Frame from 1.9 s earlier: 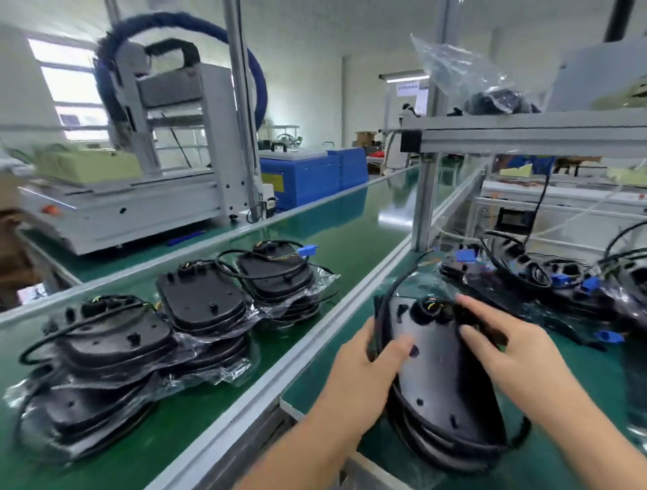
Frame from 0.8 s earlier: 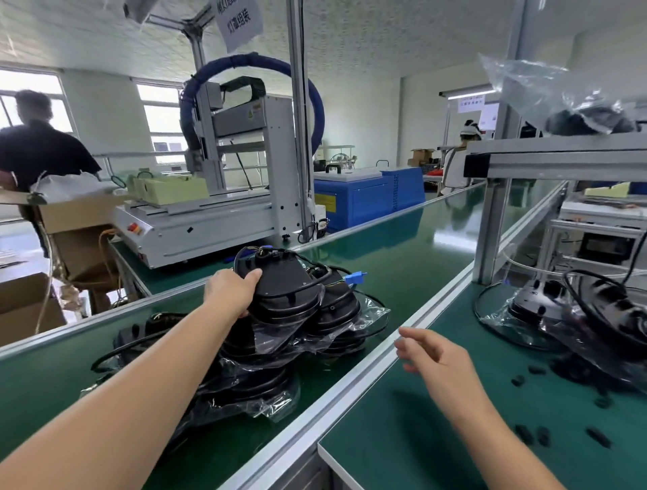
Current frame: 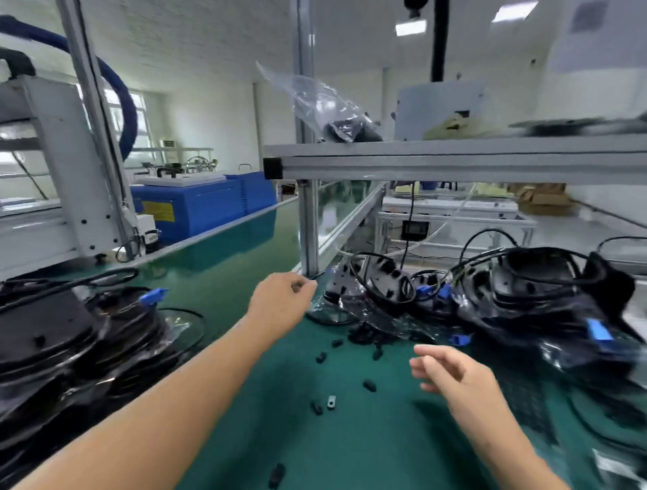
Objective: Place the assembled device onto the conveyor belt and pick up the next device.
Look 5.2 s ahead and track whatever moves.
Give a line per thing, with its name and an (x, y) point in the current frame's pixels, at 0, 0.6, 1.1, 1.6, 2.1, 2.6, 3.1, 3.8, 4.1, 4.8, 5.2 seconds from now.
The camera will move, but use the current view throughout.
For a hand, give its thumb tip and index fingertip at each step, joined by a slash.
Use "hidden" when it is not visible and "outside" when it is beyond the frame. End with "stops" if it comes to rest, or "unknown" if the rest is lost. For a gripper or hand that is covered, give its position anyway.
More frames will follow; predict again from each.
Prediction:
black oval device with cable: (387, 283) (382, 284) (354, 263) (374, 371) (440, 489) outside stops
small black cable clip: hidden hidden hidden hidden hidden outside outside (406, 353) (421, 362) (454, 380) (459, 391)
left hand: (311, 282)/(311, 296) (379, 270)/(360, 276) (333, 260)/(337, 269) (352, 366)/(353, 378) (402, 489)/(351, 406) (495, 330)/(505, 333) outside/(269, 458) (398, 357)/(419, 345) (430, 356)/(434, 353) (442, 373)/(458, 374) (451, 385)/(473, 383)
right hand: (426, 362)/(413, 353) (446, 355)/(434, 344) (418, 321)/(402, 344) (447, 297)/(435, 313) (506, 432)/(505, 382) (515, 305)/(477, 335) (524, 344)/(502, 345) (457, 362)/(464, 362) (475, 374)/(464, 373) (480, 385)/(472, 387) (478, 384)/(470, 387)

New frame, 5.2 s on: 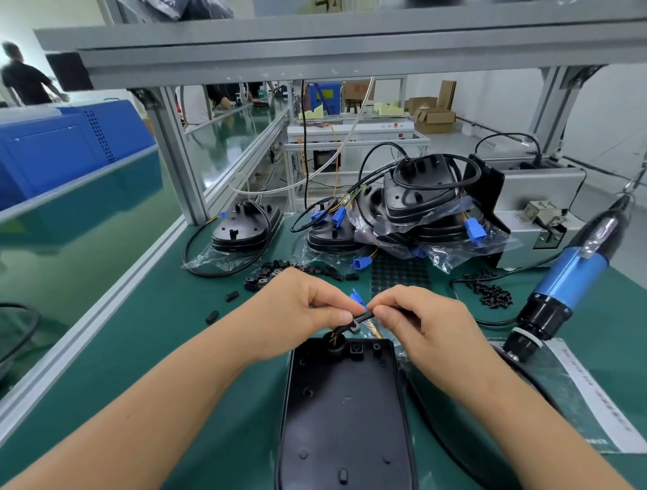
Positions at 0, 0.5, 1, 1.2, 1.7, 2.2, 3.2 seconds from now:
blue and black electric screwdriver: (571, 280) (571, 280) (571, 280) (571, 280) (571, 280) (564, 272) (557, 190)
small black cable clip: (353, 324) (358, 333) (355, 348) (351, 344) stops
left hand: (349, 317)/(370, 309) (355, 330)/(356, 334) (356, 340)/(360, 342) (411, 296)/(410, 296) (494, 290)/(491, 294) (481, 283)/(479, 285) (366, 314)/(369, 305)
right hand: (375, 308)/(369, 313) (368, 329)/(366, 322) (374, 337)/(366, 336) (417, 291)/(413, 284) (541, 249)/(534, 252) (566, 253)/(552, 287) (527, 174)/(487, 191)

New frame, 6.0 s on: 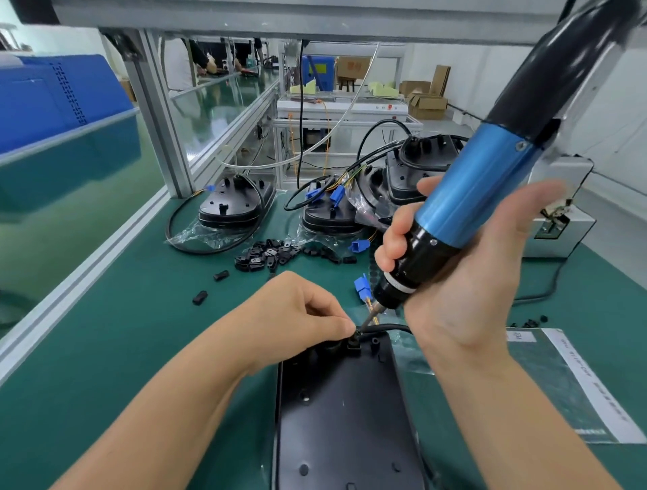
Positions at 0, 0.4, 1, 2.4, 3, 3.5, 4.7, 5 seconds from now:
blue and black electric screwdriver: hidden hidden (437, 186) (388, 187) (582, 229) (581, 257) stops
small black cable clip: (354, 341) (354, 341) (355, 341) (355, 343) (311, 355) hidden hidden hidden
small black screw: (358, 330) (358, 330) (354, 334) (352, 347) hidden hidden hidden hidden
clear sheet of black adhesive pads: (426, 286) (426, 286) (426, 286) (426, 286) (426, 286) (413, 288) (440, 270) (433, 278)
left hand: (359, 328)/(352, 333) (356, 325)/(347, 335) (357, 323)/(346, 335) (353, 324)/(349, 339) (345, 303)/(339, 311) (387, 333)/(383, 293) (416, 276)/(423, 278) (422, 274)/(433, 275)

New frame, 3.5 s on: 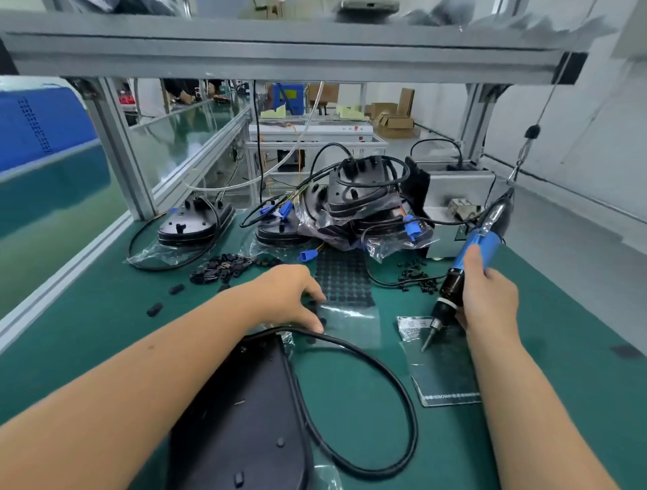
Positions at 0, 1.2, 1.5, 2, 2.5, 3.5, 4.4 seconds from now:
black oval device with cable: (243, 424) (243, 424) (243, 424) (243, 424) (243, 424) (228, 453) (241, 450)
clear sheet of black adhesive pads: (345, 288) (359, 270) (350, 277) (364, 305) (360, 309) (324, 291) (324, 291)
left hand: (323, 330)/(324, 296) (340, 276)/(344, 277) (341, 274)/(348, 273) (344, 278)/(350, 274) (346, 276)/(352, 276) (194, 333)/(213, 329) (192, 338)/(216, 338)
right hand: (475, 244)/(482, 286) (355, 273)/(355, 258) (346, 278)/(344, 268) (349, 281)/(348, 278) (351, 282)/(356, 283) (194, 385)/(195, 400) (197, 404)/(196, 418)

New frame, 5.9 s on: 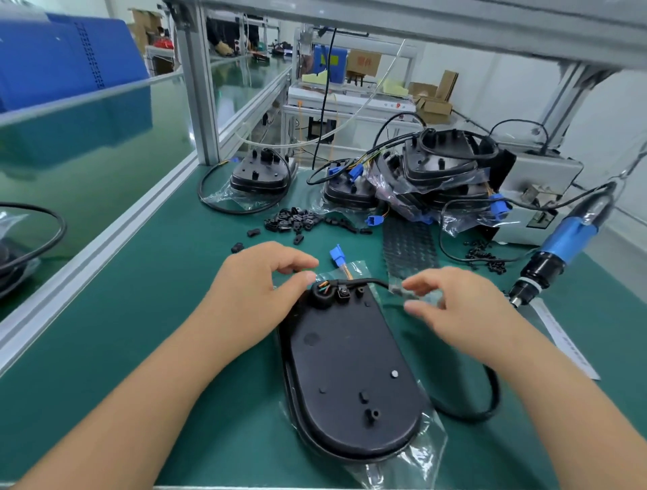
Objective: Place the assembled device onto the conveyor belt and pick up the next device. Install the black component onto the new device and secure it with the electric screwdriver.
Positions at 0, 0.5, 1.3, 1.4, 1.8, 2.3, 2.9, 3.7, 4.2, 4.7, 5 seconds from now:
black oval device with cable: (349, 372) (350, 366) (352, 326) (318, 367) (332, 359) (100, 332) hidden outside hidden hidden hidden
left hand: (310, 276)/(320, 267) (349, 273)/(358, 271) (316, 303)/(296, 303) (310, 311)/(290, 305) (305, 303)/(278, 321) outside unknown
right hand: (401, 299)/(399, 287) (409, 387)/(436, 386) (261, 375)/(292, 359) (295, 330)/(316, 335) (342, 287)/(337, 271) (137, 264)/(125, 206) (38, 255)/(6, 249) (174, 251)/(153, 250) (340, 242)/(334, 242) (340, 245)/(325, 243) (333, 247)/(326, 241)

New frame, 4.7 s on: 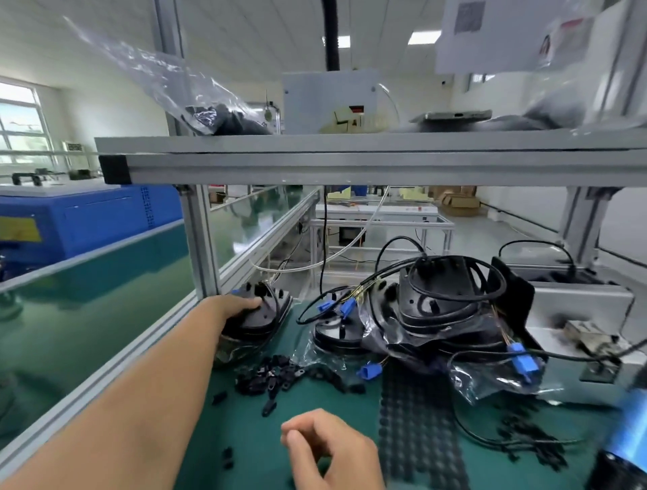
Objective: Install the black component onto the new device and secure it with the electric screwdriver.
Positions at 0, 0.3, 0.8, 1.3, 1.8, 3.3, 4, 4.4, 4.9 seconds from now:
black oval device with cable: (255, 311) (246, 317) (241, 313) (252, 308) (237, 292) (172, 436) outside outside outside
left hand: (266, 302)/(242, 317) (252, 296)/(222, 309) (242, 306)/(228, 315) (262, 300)/(236, 302) (243, 279)/(239, 290) (138, 409)/(157, 431) outside (249, 449)/(231, 437) (289, 430)/(302, 445)
right hand: (289, 448)/(275, 440) (290, 441)/(276, 435) (287, 446)/(274, 441) (288, 440)/(275, 434) (286, 413)/(279, 409) (380, 444)/(361, 420) (462, 475)/(438, 451) (348, 479)/outside (365, 489)/(366, 483)

